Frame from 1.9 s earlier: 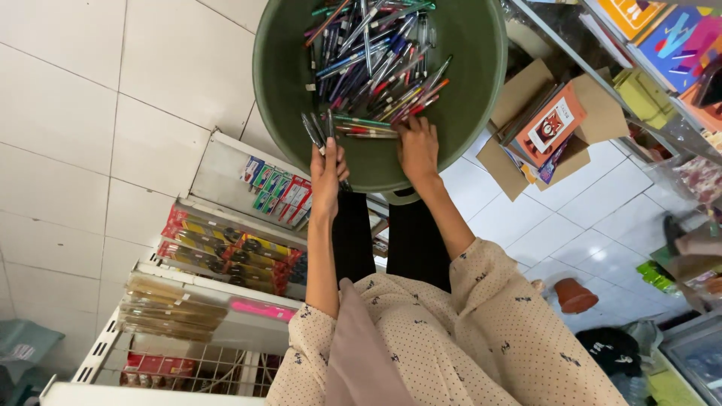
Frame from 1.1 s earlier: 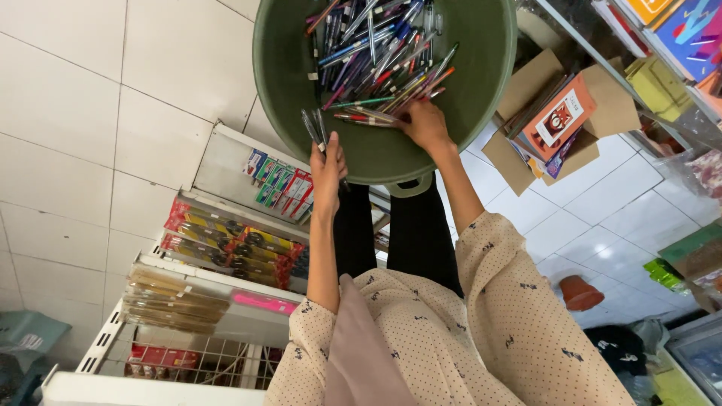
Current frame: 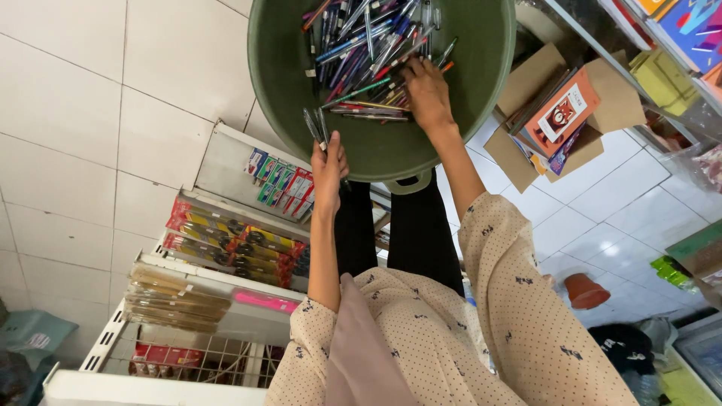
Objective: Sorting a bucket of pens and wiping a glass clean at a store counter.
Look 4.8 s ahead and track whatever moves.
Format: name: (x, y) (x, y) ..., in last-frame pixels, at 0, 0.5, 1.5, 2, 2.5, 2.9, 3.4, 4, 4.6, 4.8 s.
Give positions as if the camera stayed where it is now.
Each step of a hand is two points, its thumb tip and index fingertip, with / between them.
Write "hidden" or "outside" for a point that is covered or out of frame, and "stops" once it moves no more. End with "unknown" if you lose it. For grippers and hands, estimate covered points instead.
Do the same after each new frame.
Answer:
bunch of black pens: (320, 134) (319, 134) (320, 136) (320, 134) (320, 135) (319, 134) (339, 136) (376, 138) (381, 149) (380, 148)
black pen with white label: hidden hidden hidden hidden hidden hidden (407, 119) (399, 170) (396, 171) (393, 171)
left hand: (335, 134)/(335, 147) (326, 132)/(340, 132) (334, 135)/(337, 136) (330, 134)/(332, 139) (331, 134)/(334, 139) (335, 132)/(333, 140) (352, 138)/(343, 143) (388, 148)/(373, 153) (395, 167)/(397, 151) (393, 166)/(396, 154)
right hand: (413, 85)/(403, 73) (401, 114)/(400, 107) (399, 71)/(411, 59) (371, 121)/(358, 101) (411, 81)/(409, 60) (414, 74)/(399, 57) (436, 132)/(436, 121) (416, 172)/(411, 163) (413, 153)/(405, 142) (406, 148)/(400, 137)

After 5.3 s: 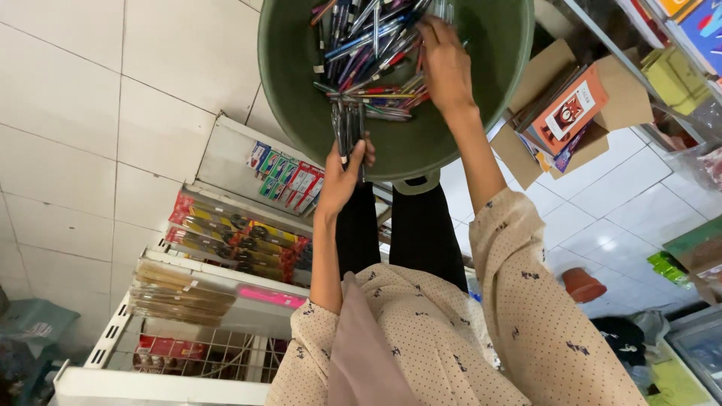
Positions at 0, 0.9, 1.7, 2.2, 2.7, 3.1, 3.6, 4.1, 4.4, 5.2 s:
bunch of black pens: (349, 135) (356, 130) (329, 133) (320, 133) (316, 132) (317, 132) (317, 134) (315, 133) stops
pile of assorted colored pens: (378, 56) (383, 54) (377, 56) (385, 55) (387, 58) (386, 56) (395, 56) stops
black pen with white label: hidden (413, 118) (347, 130) hidden hidden hidden hidden hidden hidden hidden
left hand: (363, 141)/(368, 136) (370, 135)/(368, 128) (348, 134)/(352, 129) (336, 132)/(340, 131) (331, 129)/(335, 138) (338, 130)/(335, 140) (344, 133)/(334, 139) (340, 132)/(332, 137) (345, 136)/(334, 145) (344, 139)/(334, 148)
right hand: (427, 53)/(419, 27) (423, 110)/(423, 98) (387, 59)/(362, 23) (411, 75)/(397, 57) (426, 128)/(407, 100) (410, 122)/(407, 112) (369, 57)/(347, 30) (396, 79)/(382, 40) (399, 67)/(393, 39) (389, 58)/(376, 37)

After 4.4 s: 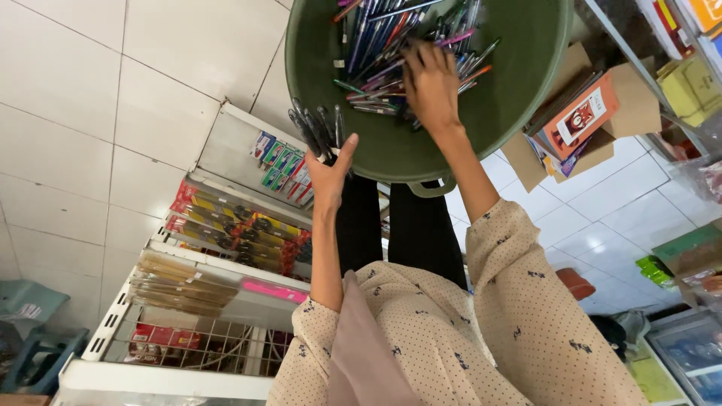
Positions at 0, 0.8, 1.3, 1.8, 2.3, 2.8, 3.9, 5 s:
pile of assorted colored pens: (406, 56) (406, 61) (404, 63) (399, 65) stops
right hand: (410, 70)/(406, 42) (401, 60)/(389, 39) (404, 59)/(388, 38) (413, 17)/(417, 11) (385, 75)/(445, 39) (412, 41)/(436, 41) (414, 56)/(413, 30) (398, 72)/(399, 53)

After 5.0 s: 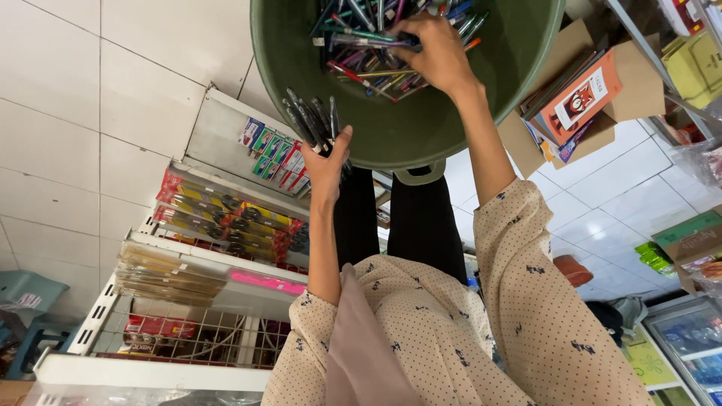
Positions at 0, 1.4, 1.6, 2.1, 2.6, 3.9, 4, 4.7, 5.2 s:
bunch of black pens: (317, 127) (316, 127) (315, 127) (315, 130) (314, 130) (474, 202) (534, 220) outside outside
pile of assorted colored pens: (389, 47) (388, 51) (386, 51) (381, 54) (379, 51) outside stops
left hand: (348, 130)/(336, 139) (343, 126)/(339, 140) (344, 127)/(337, 145) (343, 127)/(338, 140) (342, 126)/(333, 142) (510, 229)/(481, 227) (553, 259)/(516, 253) outside outside
right hand: (392, 51)/(393, 31) (437, 56)/(477, 32) (421, 56)/(472, 28) (410, 54)/(425, 34) (349, 116)/(341, 99) (642, 250)/(631, 171) outside outside unknown

